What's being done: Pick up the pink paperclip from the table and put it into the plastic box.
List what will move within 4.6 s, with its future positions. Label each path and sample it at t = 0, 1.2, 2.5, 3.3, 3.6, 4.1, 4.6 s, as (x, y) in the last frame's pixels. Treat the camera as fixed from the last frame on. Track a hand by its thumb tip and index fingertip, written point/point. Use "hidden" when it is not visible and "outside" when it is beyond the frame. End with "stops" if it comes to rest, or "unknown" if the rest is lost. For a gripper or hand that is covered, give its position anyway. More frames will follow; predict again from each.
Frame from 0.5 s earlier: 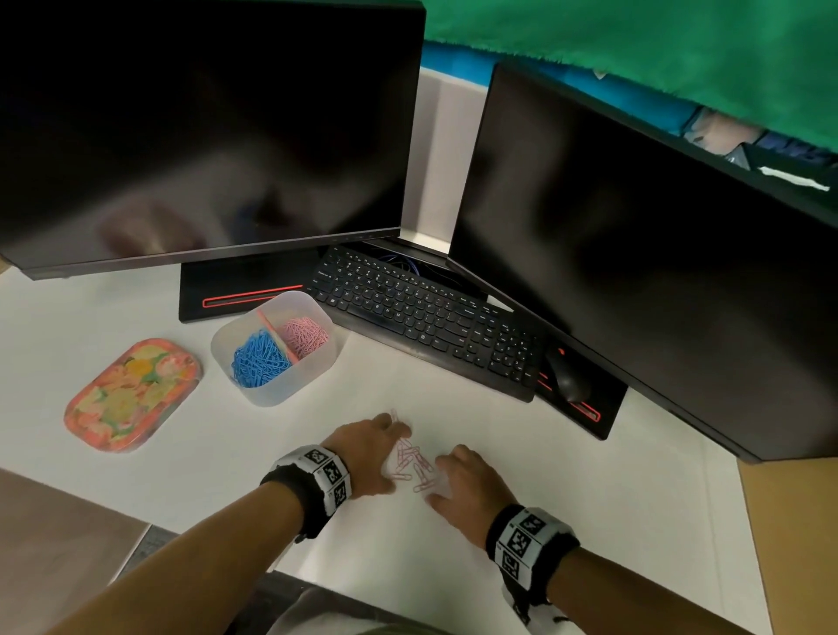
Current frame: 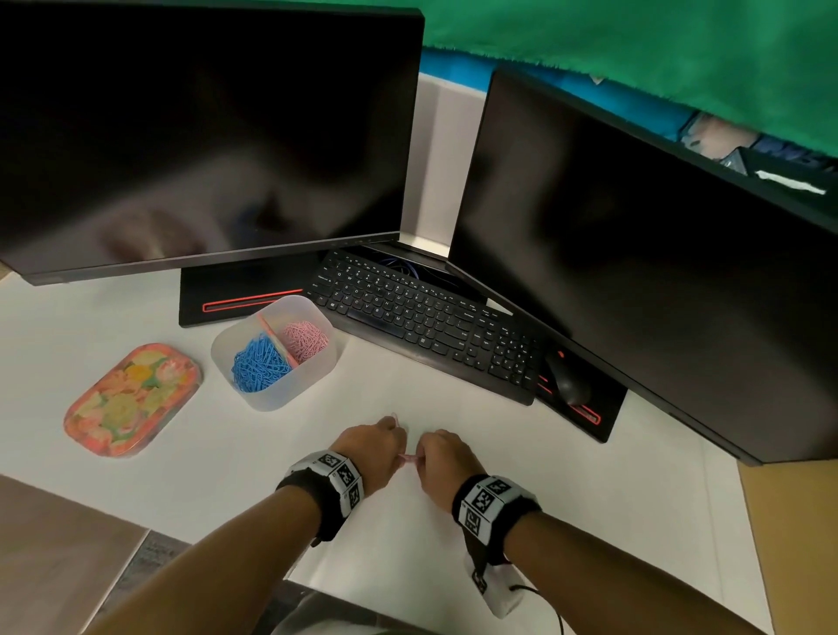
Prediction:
left hand: (403, 454)/(396, 444) (309, 333)/(294, 318) (377, 443)/(367, 426) (425, 479)/(424, 481) (426, 478)/(427, 470) (401, 474)/(408, 468) (359, 411)/(380, 406)
right hand: (420, 453)/(420, 454) (429, 474)/(416, 453) (436, 413)/(425, 414) (446, 481)/(437, 480) (447, 482)/(438, 477) (443, 485)/(429, 482) (415, 414)/(402, 413)

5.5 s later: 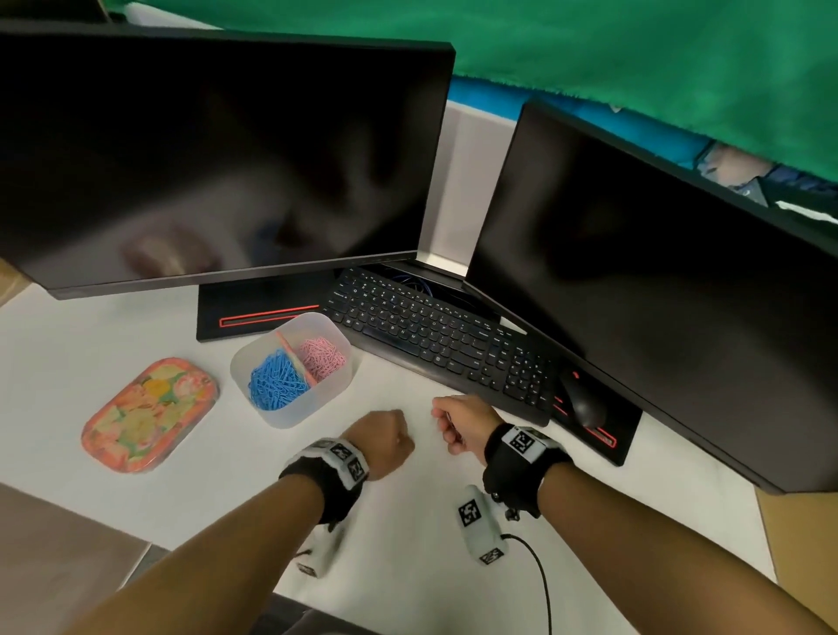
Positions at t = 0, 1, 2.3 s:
orange floral box lid: (149, 414) (149, 414) (314, 349)
left hand: (408, 434)/(400, 438) (212, 343)/(219, 328) (305, 401)/(277, 324)
right hand: (436, 404)/(435, 415) (340, 322)/(334, 333) (334, 341)/(334, 346)

